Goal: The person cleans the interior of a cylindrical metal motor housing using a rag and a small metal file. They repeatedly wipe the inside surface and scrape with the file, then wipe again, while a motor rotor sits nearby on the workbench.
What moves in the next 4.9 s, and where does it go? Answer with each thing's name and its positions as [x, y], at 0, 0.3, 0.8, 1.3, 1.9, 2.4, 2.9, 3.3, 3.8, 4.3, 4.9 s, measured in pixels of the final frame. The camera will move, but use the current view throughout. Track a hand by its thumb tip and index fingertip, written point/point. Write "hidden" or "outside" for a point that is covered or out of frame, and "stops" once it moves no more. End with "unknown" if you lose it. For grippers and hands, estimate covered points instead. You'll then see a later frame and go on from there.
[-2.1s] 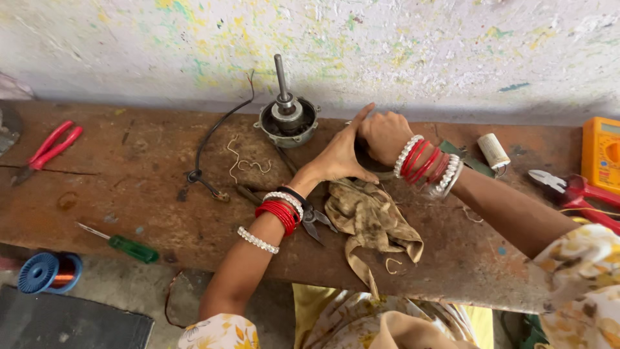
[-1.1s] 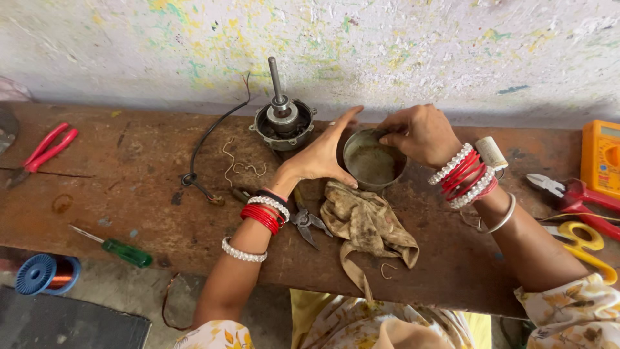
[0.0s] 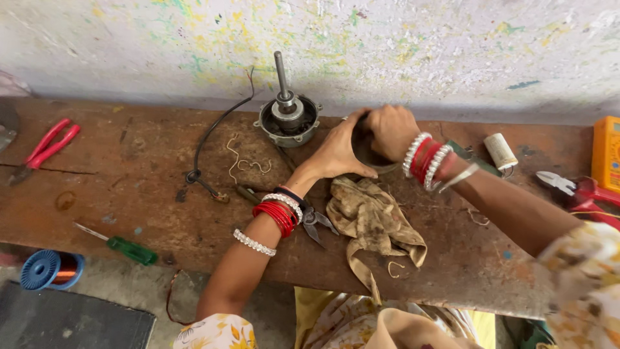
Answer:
right hand: [379, 142]/[376, 138] [378, 145]/[375, 138] [380, 148]/[372, 143] [375, 146]/[365, 143] [377, 146]/[365, 141] [377, 147]/[365, 144] [374, 145]/[366, 139] [373, 145]/[369, 138] [380, 148]/[374, 139] [387, 127]/[389, 121] [376, 156]/[367, 150]

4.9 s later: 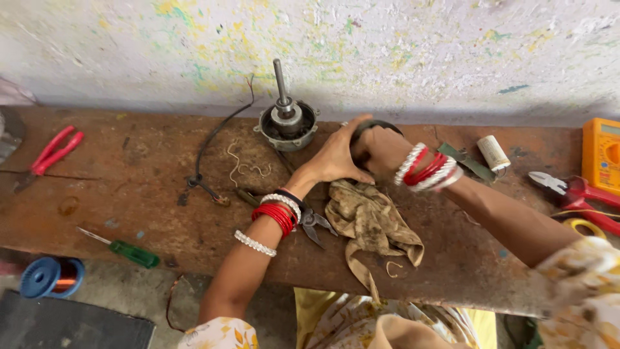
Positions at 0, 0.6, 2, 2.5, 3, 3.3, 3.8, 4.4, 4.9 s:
cylindrical metal motor housing: [376, 148] [374, 150] [379, 157] [375, 155] [371, 156] [373, 154] [375, 155] [377, 144] [373, 125]
left hand: [372, 182]/[369, 115] [369, 184]/[370, 119] [371, 189]/[379, 125] [368, 187]/[369, 111] [368, 188]/[370, 112] [367, 189]/[370, 113] [370, 190]/[371, 112] [378, 182]/[362, 100] [381, 158]/[343, 98]
right hand: [370, 160]/[361, 154] [368, 159]/[359, 157] [377, 169]/[369, 170] [368, 167]/[358, 165] [373, 170]/[365, 170] [369, 163]/[360, 159] [368, 168]/[362, 168] [409, 143]/[409, 135] [405, 188]/[409, 179]

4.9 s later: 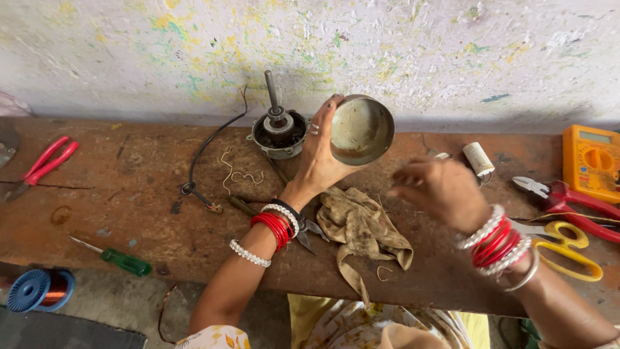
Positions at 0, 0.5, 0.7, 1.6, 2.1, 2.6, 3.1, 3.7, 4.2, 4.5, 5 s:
cylindrical metal motor housing: [360, 130] [357, 128] [362, 138] [358, 139] [344, 127] [358, 129] [359, 131] [354, 131] [333, 112] [334, 113] [362, 130]
dirty beige rag: [362, 225] [382, 202] [371, 135] [370, 160] [381, 150] [362, 172] [371, 170] [364, 193] [377, 166] [377, 197] [372, 202]
left hand: [369, 161]/[330, 104] [365, 156]/[343, 110] [370, 162]/[346, 113] [349, 159]/[365, 121] [353, 150]/[343, 109] [348, 158]/[361, 114] [360, 158]/[360, 112] [343, 144]/[369, 123] [336, 140]/[329, 96] [348, 144]/[311, 93] [369, 169]/[336, 103]
right hand: [394, 190]/[397, 181] [383, 195]/[371, 189] [372, 133]/[368, 122] [367, 139]/[362, 126] [380, 129]/[372, 142] [348, 152]/[342, 153] [360, 140]/[352, 134] [364, 162]/[360, 140] [381, 137]/[378, 139] [372, 160]/[370, 178] [407, 111]/[379, 123]

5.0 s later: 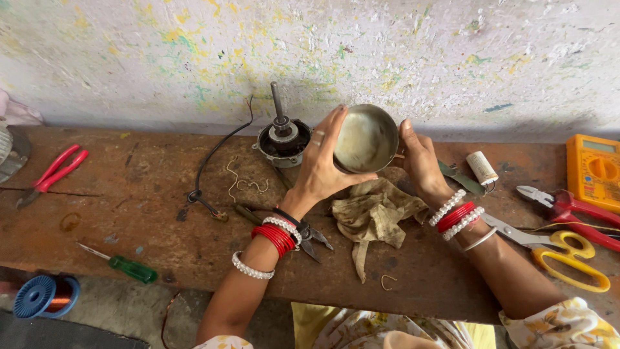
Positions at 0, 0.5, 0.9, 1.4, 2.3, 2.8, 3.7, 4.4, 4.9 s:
cylindrical metal motor housing: [365, 140] [358, 153] [371, 152] [366, 153] [353, 150] [356, 148] [349, 152] [354, 150] [357, 150]
small dark piece of sandpaper: hidden hidden hidden hidden [443, 196] [392, 142] [348, 135] [365, 127] [385, 130]
left hand: [372, 178]/[339, 114] [345, 138]/[339, 140] [332, 135]/[335, 117] [334, 130]/[334, 115] [362, 161]/[348, 127] [371, 166]/[353, 132] [368, 164]/[357, 150] [366, 171]/[360, 159] [364, 169]/[346, 138]
right hand: [409, 121]/[382, 133] [371, 172]/[375, 133] [391, 158]/[393, 131] [385, 163]/[384, 129] [432, 189]/[424, 180] [390, 132]/[384, 126] [356, 138]/[351, 130] [377, 128]/[371, 127] [391, 117]/[383, 110]

